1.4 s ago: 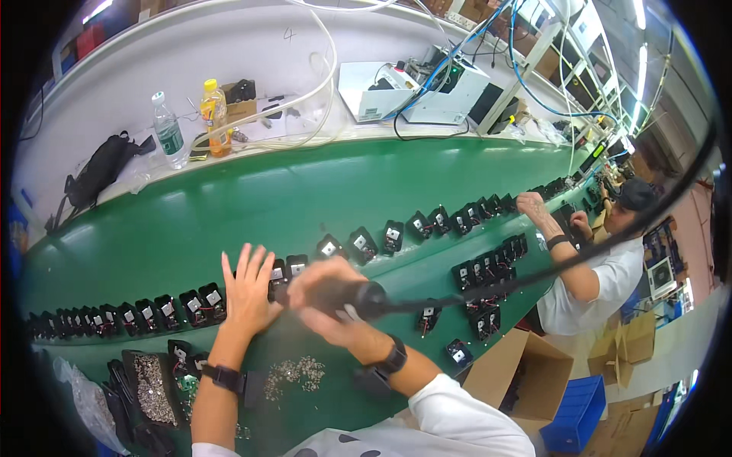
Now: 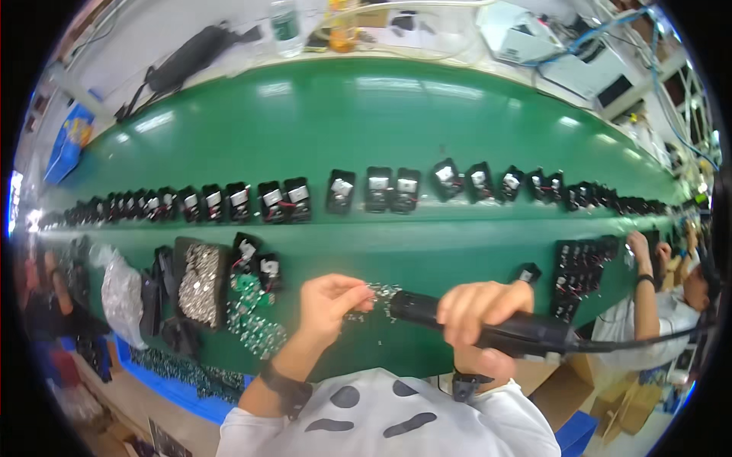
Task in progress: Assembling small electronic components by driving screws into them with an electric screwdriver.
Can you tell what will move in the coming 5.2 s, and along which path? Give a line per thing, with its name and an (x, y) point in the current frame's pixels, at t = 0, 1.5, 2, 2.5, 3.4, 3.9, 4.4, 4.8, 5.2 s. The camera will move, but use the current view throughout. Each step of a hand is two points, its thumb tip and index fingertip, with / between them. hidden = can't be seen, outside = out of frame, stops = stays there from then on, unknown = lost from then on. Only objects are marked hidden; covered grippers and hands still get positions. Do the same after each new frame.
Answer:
black electric screwdriver: (486, 324) (465, 181) (451, 181) (446, 182) (507, 270) (470, 296) (404, 345) (390, 342) (369, 288)
left hand: (362, 292)/(360, 285) (388, 212)/(392, 163) (387, 209)/(391, 175) (389, 209)/(388, 171) (313, 312)/(315, 286) (331, 334)/(329, 331) (322, 311)/(328, 311) (310, 306)/(320, 313) (313, 292)/(304, 243)
right hand: (479, 355)/(495, 314) (440, 176)/(459, 150) (411, 181)/(427, 157) (411, 188)/(423, 165) (490, 277)/(497, 242) (465, 313)/(479, 271) (426, 393)/(440, 345) (411, 395)/(428, 346) (364, 311)/(373, 262)

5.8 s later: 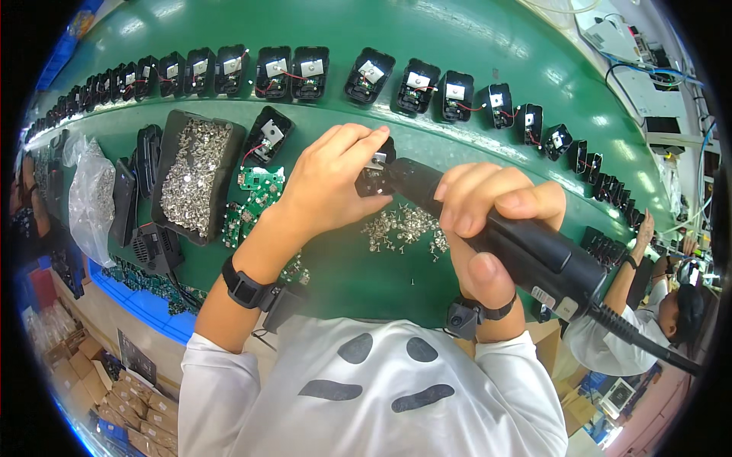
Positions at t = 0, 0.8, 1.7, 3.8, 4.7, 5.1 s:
black electric screwdriver: (503, 231) (479, 237) (576, 275) (570, 293) (576, 257) (553, 212)
black plastic housing with metal plate: (376, 166) (387, 168) (330, 30) stops
left hand: (379, 192)/(388, 132) (389, 189)/(389, 134) (316, 57)/(332, 2) (415, 227)/(418, 229) (434, 251)/(433, 234) (412, 191)/(425, 124)
right hand: (474, 270)/(513, 204) (421, 266)/(448, 215) (559, 273)/(579, 248) (582, 359)/(614, 310) (592, 313)/(621, 253) (550, 235)/(582, 177)

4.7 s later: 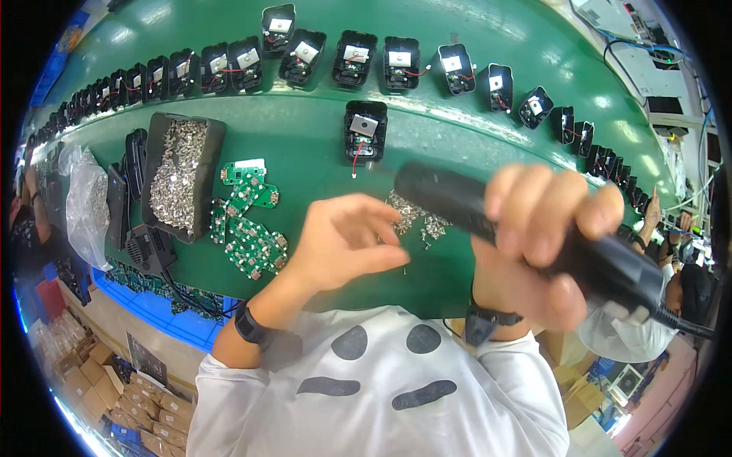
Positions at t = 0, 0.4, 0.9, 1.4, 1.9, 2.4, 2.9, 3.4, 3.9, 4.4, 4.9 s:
black electric screwdriver: (532, 232) (493, 173) (481, 184) (447, 216) (554, 257) (576, 243) (593, 258) (605, 299) (582, 334) (574, 302) (567, 277)
black plastic housing with metal plate: (365, 130) (365, 130) (361, 131) (361, 133) (295, 1) (264, 13) (240, 24) stops
left hand: (389, 233)/(389, 216) (368, 172)/(367, 100) (370, 157)/(370, 102) (377, 153)/(370, 105) (292, 26)/outside (305, 42)/(314, 2) (466, 228)/(475, 209) (480, 220)/(486, 208) (465, 209)/(467, 205) (420, 183)/(434, 194) (404, 146)/(411, 171)
right hand: (560, 309)/(599, 225) (490, 204)/(532, 126) (440, 220)/(477, 141) (379, 216)/(411, 168) (510, 260)/(548, 219) (546, 231)/(573, 206) (565, 250)/(590, 221) (592, 288)/(618, 265) (586, 381)/(618, 342) (607, 390)/(641, 341) (616, 371)/(652, 326)

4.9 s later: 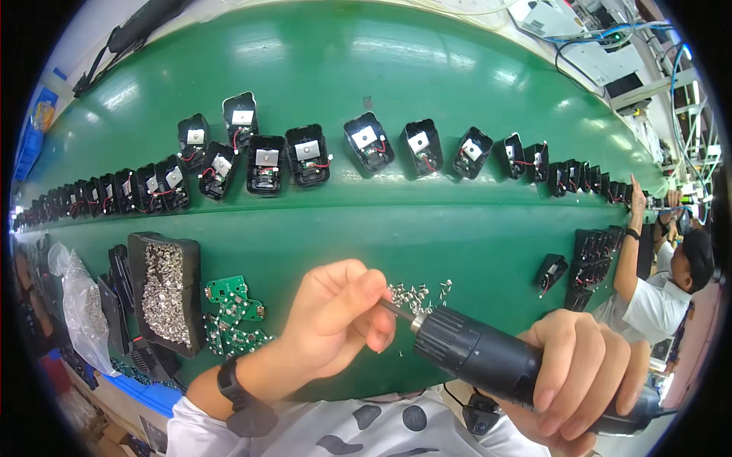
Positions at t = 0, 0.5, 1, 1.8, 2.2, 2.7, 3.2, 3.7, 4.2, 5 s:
black electric screwdriver: (532, 371) (515, 154) (448, 101) (428, 105) (513, 227) (528, 286) (525, 281) (519, 253) (520, 252) (530, 200)
left hand: (365, 272)/(376, 292) (344, 199)/(344, 123) (368, 170)/(363, 120) (364, 172)/(359, 123) (371, 200)/(398, 162) (372, 287)/(383, 280) (382, 246)/(395, 227) (374, 198)/(387, 205) (374, 192)/(388, 219) (389, 208)/(379, 199)
right hand: (578, 446)/(624, 392) (590, 241)/(603, 139) (484, 142)/(474, 48) (394, 145)/(413, 85) (585, 297)/(617, 217) (572, 354)/(603, 292) (560, 345)/(597, 291) (586, 316)/(618, 257) (595, 304)/(625, 249) (586, 249)/(600, 176)

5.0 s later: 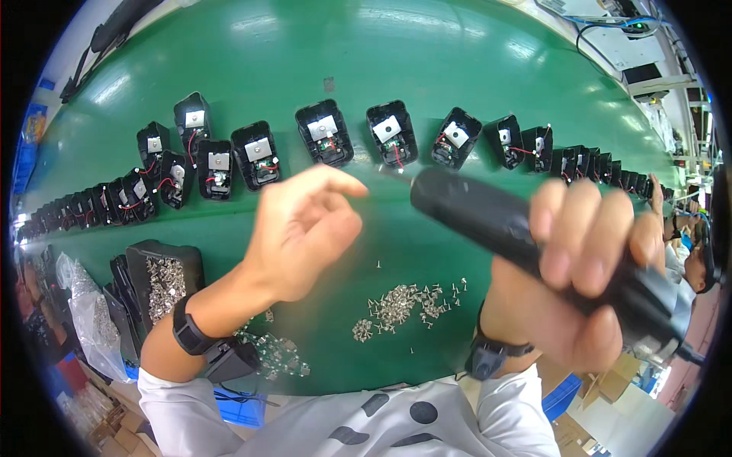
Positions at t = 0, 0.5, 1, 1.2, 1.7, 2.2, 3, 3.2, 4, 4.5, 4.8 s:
black electric screwdriver: (549, 251) (538, 166) (501, 166) (502, 171) (568, 325) (547, 360) (529, 365) (556, 337) (535, 187) (489, 97) (424, 184)
left hand: (365, 218)/(357, 201) (389, 171)/(391, 99) (382, 162)/(378, 108) (376, 160)/(373, 107) (362, 272)/(376, 258) (395, 236)/(392, 238) (413, 261)/(411, 280) (396, 275)/(389, 219) (383, 168)/(410, 110) (376, 161)/(391, 116) (372, 169)/(374, 129)
right hand: (604, 343)/(656, 244) (528, 181)/(548, 103) (431, 186)/(463, 117) (412, 178)/(447, 103) (576, 411)/(635, 348) (565, 448)/(617, 400) (578, 452)/(628, 418) (597, 410)/(646, 361) (537, 211)/(560, 118) (453, 123)/(435, 28) (429, 217)/(454, 146)

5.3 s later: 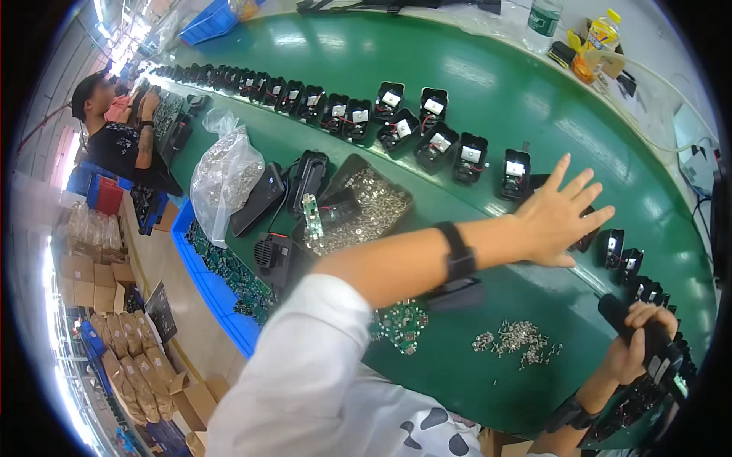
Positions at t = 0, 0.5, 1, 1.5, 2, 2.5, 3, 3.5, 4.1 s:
black electric screwdriver: (644, 338) (642, 367) (643, 369) (638, 373) (640, 374) (636, 375) (642, 363) (629, 370) (629, 356)
black plastic housing with dangling circuit board: (336, 210) (335, 210) (399, 214) (494, 253) (495, 252) (491, 246) (501, 251) (520, 288) (518, 339)
left hand: (571, 256)/(598, 214) (338, 224)/(323, 177) (405, 235)/(413, 193) (492, 278)/(508, 241) (388, 272)/(401, 263) (489, 261)/(497, 216) (520, 270)/(521, 228) (532, 308)/(539, 262) (532, 356)/(547, 312)
right hand: (639, 338)/(659, 310) (638, 373)/(655, 350) (640, 371)/(655, 351) (631, 363)/(654, 349) (635, 374)/(656, 353) (628, 365)/(652, 350) (633, 354)/(669, 335) (617, 377)/(662, 386) (538, 361)/(551, 349)

